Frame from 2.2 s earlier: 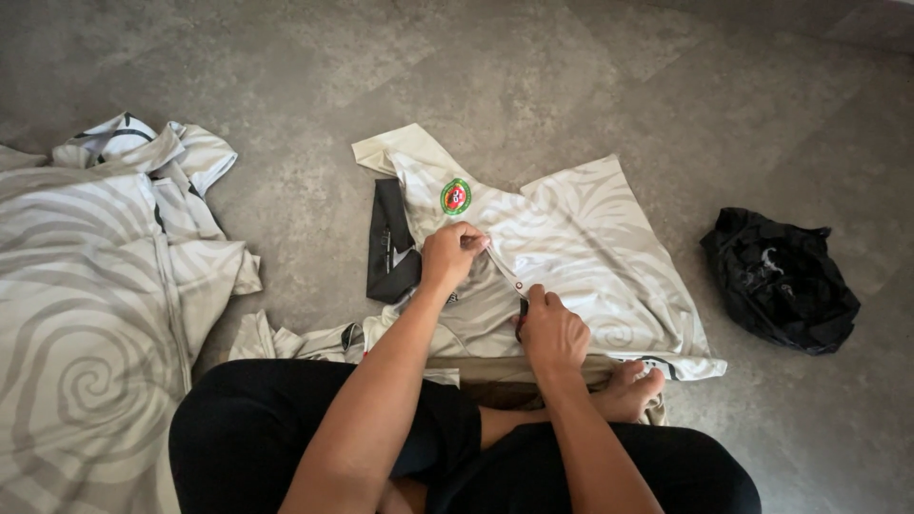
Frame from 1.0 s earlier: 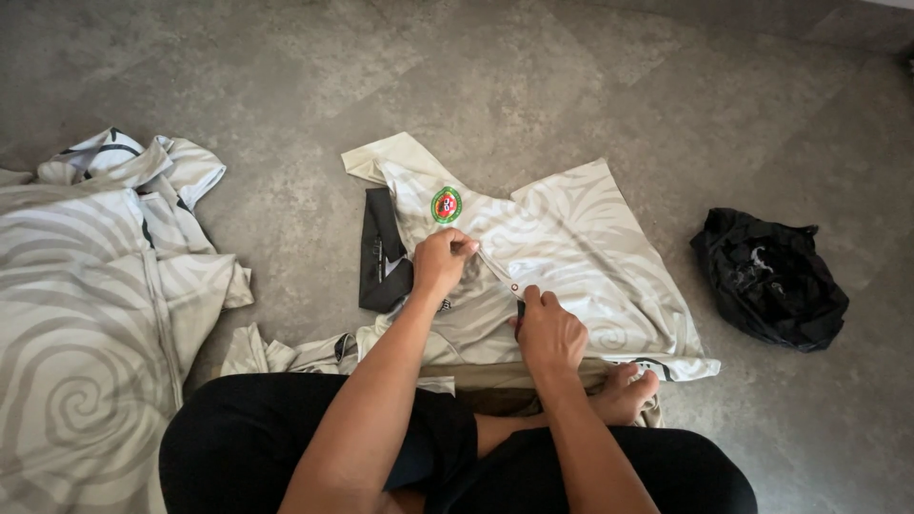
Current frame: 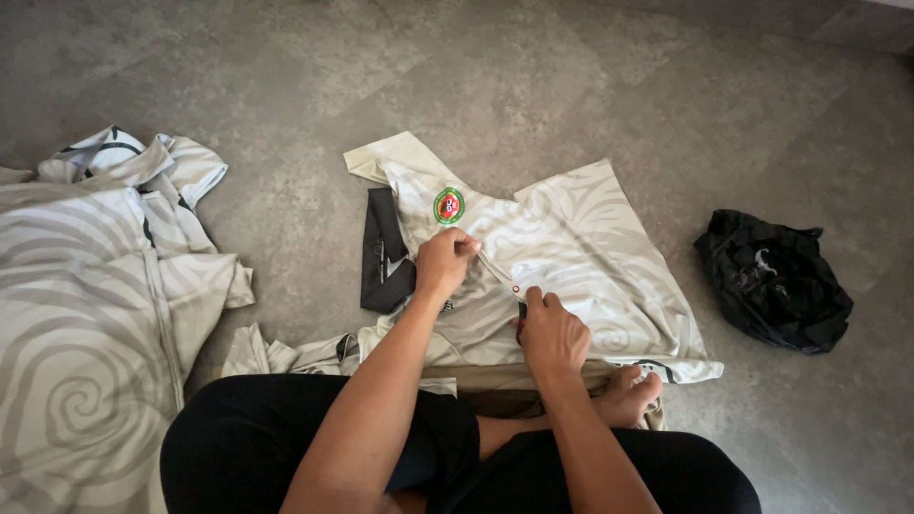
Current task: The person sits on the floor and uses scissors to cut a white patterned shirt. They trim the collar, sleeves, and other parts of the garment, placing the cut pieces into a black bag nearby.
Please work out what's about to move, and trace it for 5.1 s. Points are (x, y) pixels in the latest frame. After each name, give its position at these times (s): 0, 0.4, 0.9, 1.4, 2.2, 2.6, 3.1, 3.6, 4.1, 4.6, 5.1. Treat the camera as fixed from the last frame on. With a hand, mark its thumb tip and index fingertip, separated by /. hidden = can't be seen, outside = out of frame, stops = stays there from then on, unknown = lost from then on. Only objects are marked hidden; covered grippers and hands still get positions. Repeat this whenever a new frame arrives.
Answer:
black-handled scissors: (517, 293) (518, 293) (519, 293) (519, 293) (554, 284) (607, 300) (700, 306) (820, 298) (754, 292) (641, 290) (500, 318)
left hand: (477, 247)/(473, 246) (478, 248)/(474, 247) (480, 248)/(474, 247) (478, 249)/(472, 248) (477, 237)/(476, 245) (499, 262)/(496, 272) (604, 317)/(605, 314) (781, 289)/(812, 285) (668, 298)/(689, 286) (412, 272)/(406, 253) (404, 282)/(390, 279)
right hand: (527, 322)/(536, 305) (526, 322)/(537, 307) (524, 322)/(536, 306) (527, 322)/(536, 308) (526, 303)/(554, 298) (584, 316)/(609, 303) (688, 338)/(697, 304) (785, 315)/(829, 305) (728, 314)/(757, 292) (608, 317)/(641, 288) (492, 357)/(507, 319)

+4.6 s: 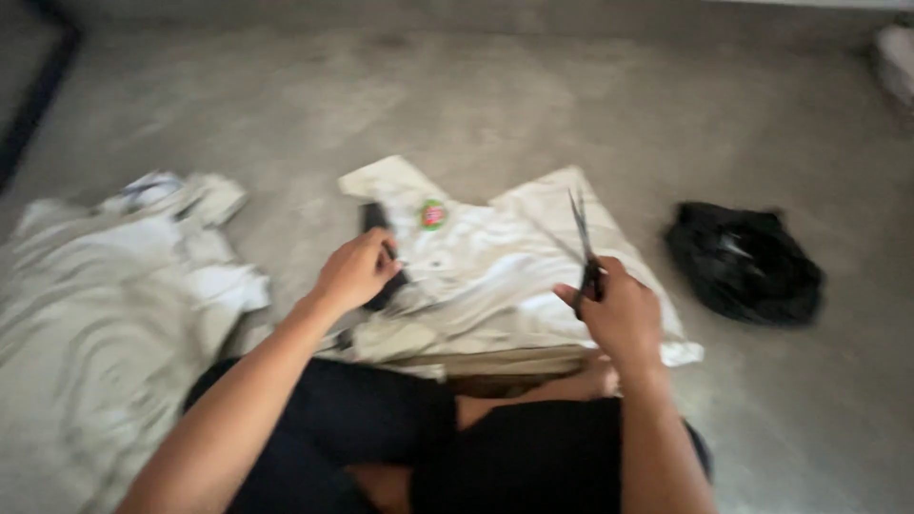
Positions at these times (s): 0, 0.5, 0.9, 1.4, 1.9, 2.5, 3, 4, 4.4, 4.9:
black-handled scissors: (590, 263) (474, 302) (477, 284) (480, 280) (463, 275) (426, 287) (430, 290) (437, 299) (440, 310) (451, 292)
left hand: (397, 267)/(391, 251) (391, 278)/(381, 278) (397, 289)/(389, 279) (397, 286)/(393, 262) (403, 281)/(403, 263) (413, 282)/(405, 285) (367, 276)/(367, 281) (345, 255)/(338, 250) (381, 290)/(380, 292) (342, 271)/(342, 264)
right hand: (561, 288)/(593, 263) (467, 336)/(482, 304) (467, 315)/(484, 286) (474, 313)/(487, 283) (443, 302)/(463, 269) (411, 324)/(426, 274) (419, 323)/(441, 273) (437, 332)/(456, 277) (437, 336)/(457, 279) (450, 324)/(473, 274)

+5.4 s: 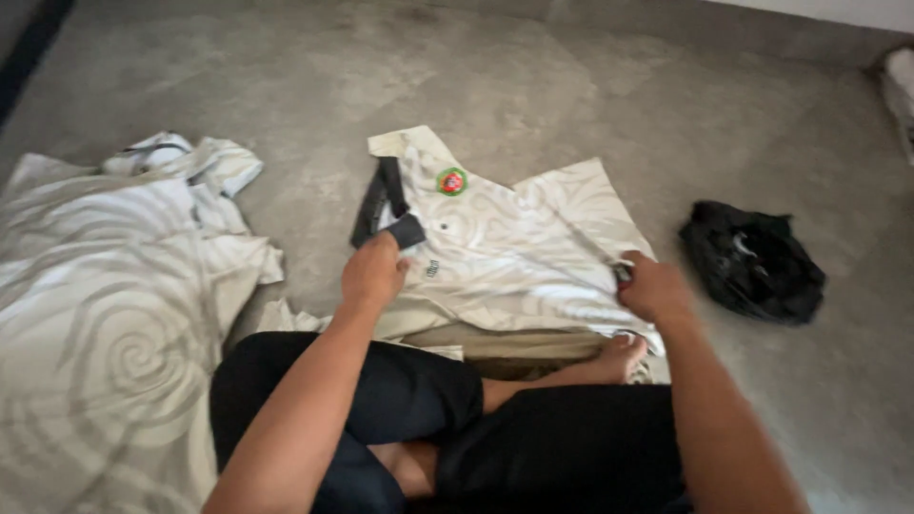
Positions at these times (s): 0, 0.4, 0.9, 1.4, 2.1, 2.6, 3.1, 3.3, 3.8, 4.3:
black-handled scissors: (607, 261) (692, 322) (681, 326) (676, 281) (515, 288) (533, 265) (530, 281) (530, 287) (531, 263) (553, 254)
white patterned polo shirt with black collar and round badge: (507, 250) (509, 250) (508, 246) (499, 236) (468, 232) stops
left hand: (406, 259)/(390, 251) (470, 336)/(475, 313) (447, 307)/(449, 296) (392, 269)/(392, 265) (517, 311)/(514, 300) (502, 295)/(505, 286) (502, 294)/(499, 288) (502, 291)/(500, 290) (510, 293)/(511, 287) (515, 302)/(518, 283)
right hand: (623, 289)/(623, 257) (688, 338)/(694, 333) (685, 341)/(689, 330) (657, 296)/(671, 272) (528, 322)/(526, 251) (528, 299)/(543, 243) (536, 314)/(540, 255) (527, 318)/(541, 257) (530, 297)/(550, 240) (535, 285)/(567, 237)

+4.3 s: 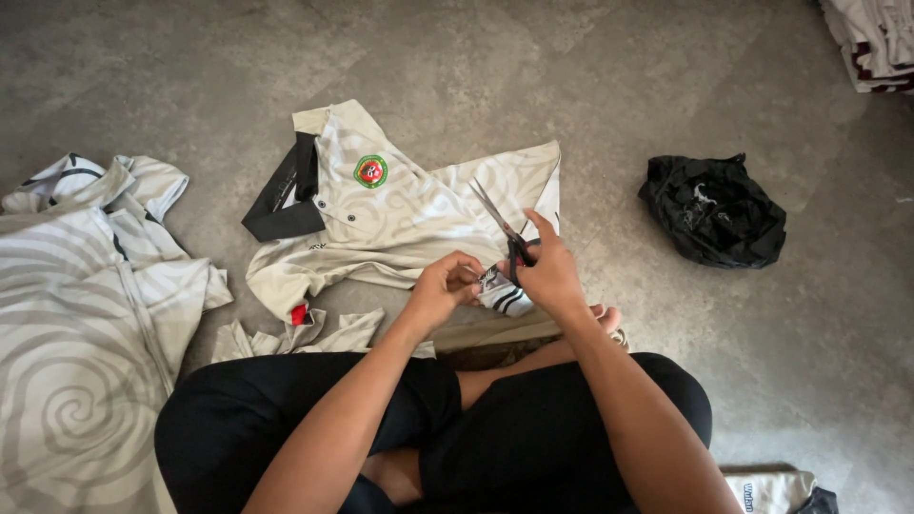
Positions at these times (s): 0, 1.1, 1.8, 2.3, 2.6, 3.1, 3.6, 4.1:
black-handled scissors: (511, 236) (485, 245) (485, 245) (488, 288) (462, 338) (466, 331) stops
left hand: (481, 288)/(482, 268) (486, 281)/(479, 271) (472, 272)/(473, 272) (464, 265)/(465, 264) stops
right hand: (497, 271)/(524, 215) (497, 280)/(503, 212) (491, 280)/(502, 215) (457, 323)/(462, 311) (441, 355)/(447, 355) (444, 341)/(452, 349) stops

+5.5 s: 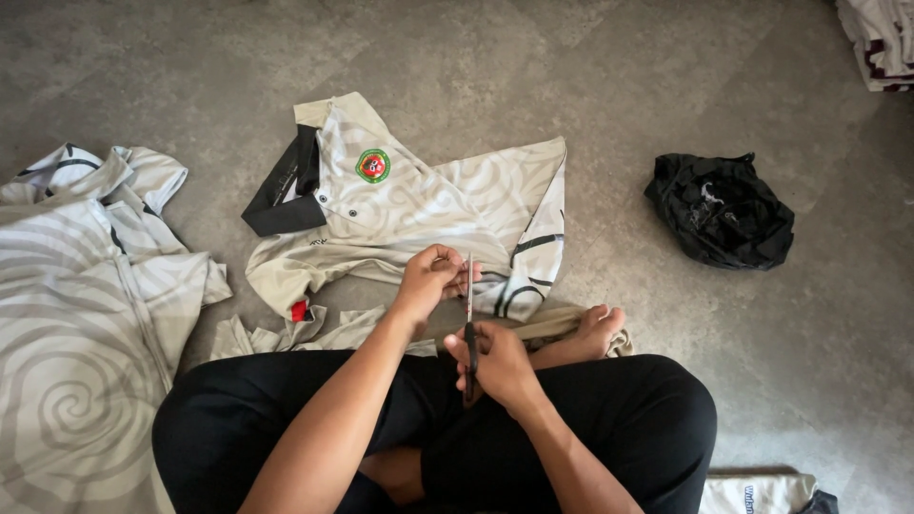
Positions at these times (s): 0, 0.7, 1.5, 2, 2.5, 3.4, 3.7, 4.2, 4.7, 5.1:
black-handled scissors: (470, 324) (602, 234) (795, 239) (729, 222) (606, 217) (521, 248) (521, 248) (580, 215) (561, 207) (597, 192)
left hand: (461, 261)/(462, 259) (507, 268)/(509, 271) (744, 209)/(778, 195) (627, 228)/(624, 215) (461, 298)/(455, 286) (488, 288)/(484, 276) (473, 297)/(477, 272) (487, 303)/(475, 280) (480, 324)/(480, 300) (480, 319)/(478, 298)
right hand: (446, 341)/(456, 341) (576, 260)/(589, 236) (768, 231)/(753, 231) (683, 223)/(697, 214) (568, 237)/(590, 213) (514, 278)/(527, 253) (515, 275)/(524, 256) (564, 240)/(580, 221) (564, 232)/(566, 218) (578, 212)/(600, 195)

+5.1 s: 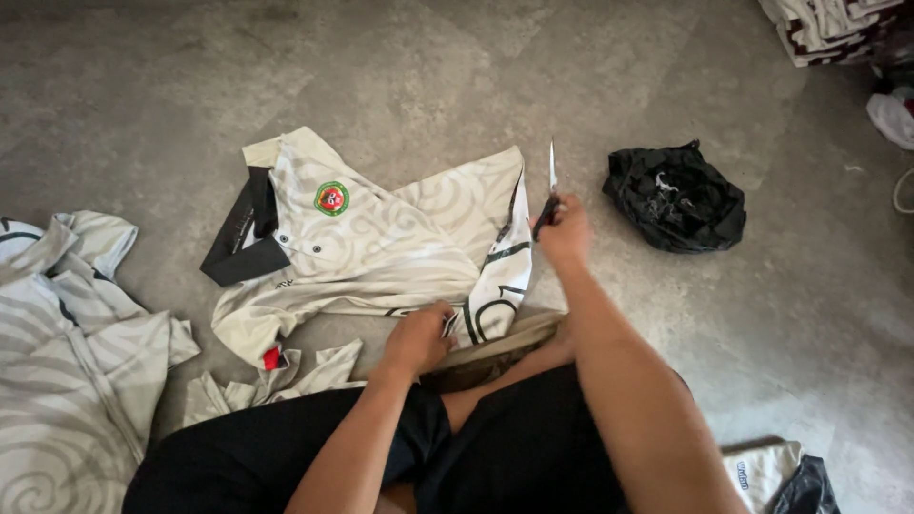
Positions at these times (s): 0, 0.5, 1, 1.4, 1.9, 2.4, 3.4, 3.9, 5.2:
black-handled scissors: (551, 198) (577, 204) (525, 216) (505, 211) (481, 240) (477, 269) (442, 335) (442, 323) (442, 323)
left hand: (453, 340)/(448, 319) (445, 322)/(444, 320) (438, 301)/(429, 276) (494, 258)/(493, 233) (442, 273)/(442, 268) (438, 278)/(437, 277) (417, 261)/(421, 260) stops
right hand: (535, 220)/(555, 201) (557, 238)/(568, 208) (517, 254)/(517, 217) (491, 254)/(495, 213) (465, 270)/(476, 242) (462, 294)/(471, 273) (432, 346)/(429, 346) (440, 333)/(429, 337) (432, 338)/(430, 332)

